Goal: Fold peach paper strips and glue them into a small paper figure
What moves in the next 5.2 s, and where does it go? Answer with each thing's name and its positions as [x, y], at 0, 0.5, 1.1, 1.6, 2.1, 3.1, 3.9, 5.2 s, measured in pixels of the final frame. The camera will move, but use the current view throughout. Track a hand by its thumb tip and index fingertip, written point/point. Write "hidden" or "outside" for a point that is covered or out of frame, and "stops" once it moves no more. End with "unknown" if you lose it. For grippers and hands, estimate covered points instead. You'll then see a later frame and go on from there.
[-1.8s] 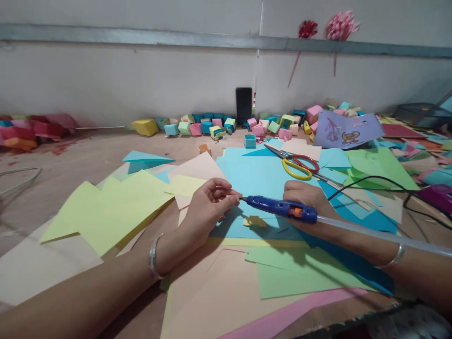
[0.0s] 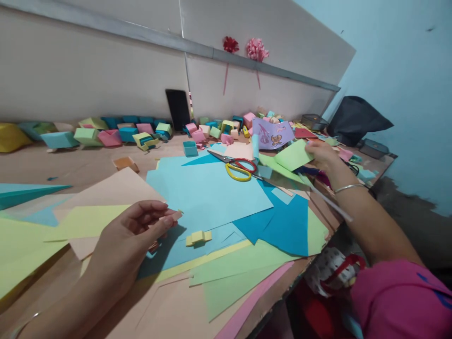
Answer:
blue hot glue gun: [313, 173] [298, 170] stops
folded peach paper strip: [175, 217] [181, 215] [177, 208] [175, 206] [194, 217] hidden [185, 228] hidden
small blue paper box: [190, 148] [190, 148] [180, 153] [186, 222] [196, 238] [191, 240] [169, 248] [177, 230]
green paper sheet: [292, 156] [280, 172] stops
left hand: [180, 214]/[166, 209] [176, 214]/[163, 213] [156, 210]/[148, 209] [153, 218]/[144, 214] [166, 234]/[176, 231] [154, 252]/[179, 237] [133, 247]/[141, 259] [142, 261]/[173, 255]
right hand: [298, 148]/[300, 154] [239, 164]/[246, 161] [181, 157]/[184, 153] [199, 222]/[187, 213] [195, 273]/[168, 213] [186, 234]/[178, 231] [176, 232]/[187, 240] [185, 241]/[184, 234]

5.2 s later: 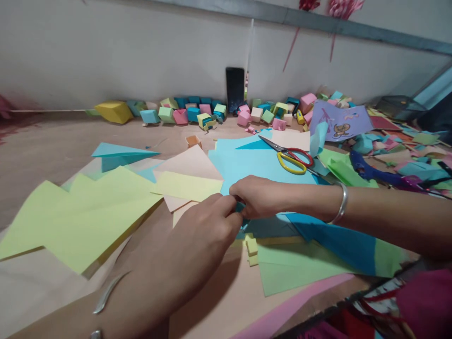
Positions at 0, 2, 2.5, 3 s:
small blue paper box: [240, 207] [252, 216] stops
right hand: [243, 217]/[241, 210] [267, 207]/[267, 201] [402, 193]/[395, 193] [407, 171]/[396, 171]

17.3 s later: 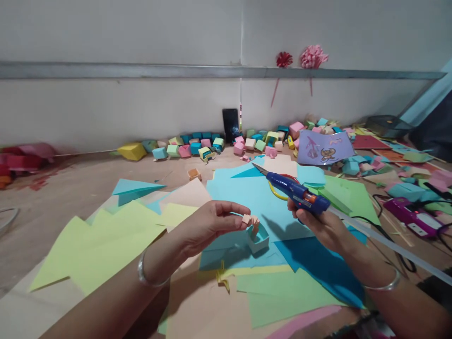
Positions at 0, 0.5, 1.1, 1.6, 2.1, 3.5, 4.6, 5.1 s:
blue hot glue gun: [295, 191] [288, 206] [277, 227] [274, 234] [275, 230] [292, 193] [298, 192] [298, 193]
folded peach paper strip: [252, 222] [241, 212] [235, 202] [236, 204] [236, 203] [250, 230] stops
small blue paper box: [258, 238] [249, 234] [239, 214] [239, 216] [241, 213] stops
left hand: [247, 223]/[250, 216] [234, 212]/[234, 199] [236, 205]/[232, 199] [239, 209]/[239, 199] [238, 208]/[237, 200] [221, 196]/[224, 191] unknown

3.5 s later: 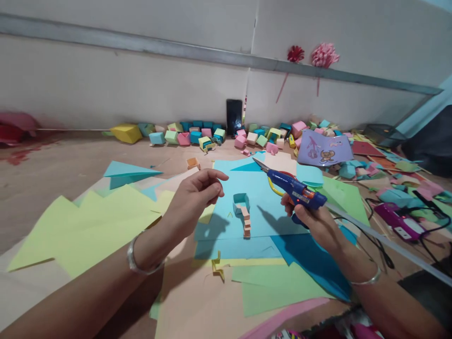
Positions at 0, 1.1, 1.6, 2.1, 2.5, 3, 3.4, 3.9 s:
blue hot glue gun: [294, 188] [301, 187] [300, 188] [301, 188] [300, 189] [300, 192] [297, 207] [310, 212]
small folded yellow paper piece: [218, 267] [218, 267] [218, 267] [218, 267] [218, 267] [248, 245] [259, 226] [270, 211]
right hand: [293, 205]/[285, 201] [300, 203]/[290, 202] [301, 205]/[289, 202] [299, 203]/[291, 202] [299, 205]/[290, 203] [291, 214]/[284, 214] [281, 229]/[283, 225] [281, 225]/[287, 222]

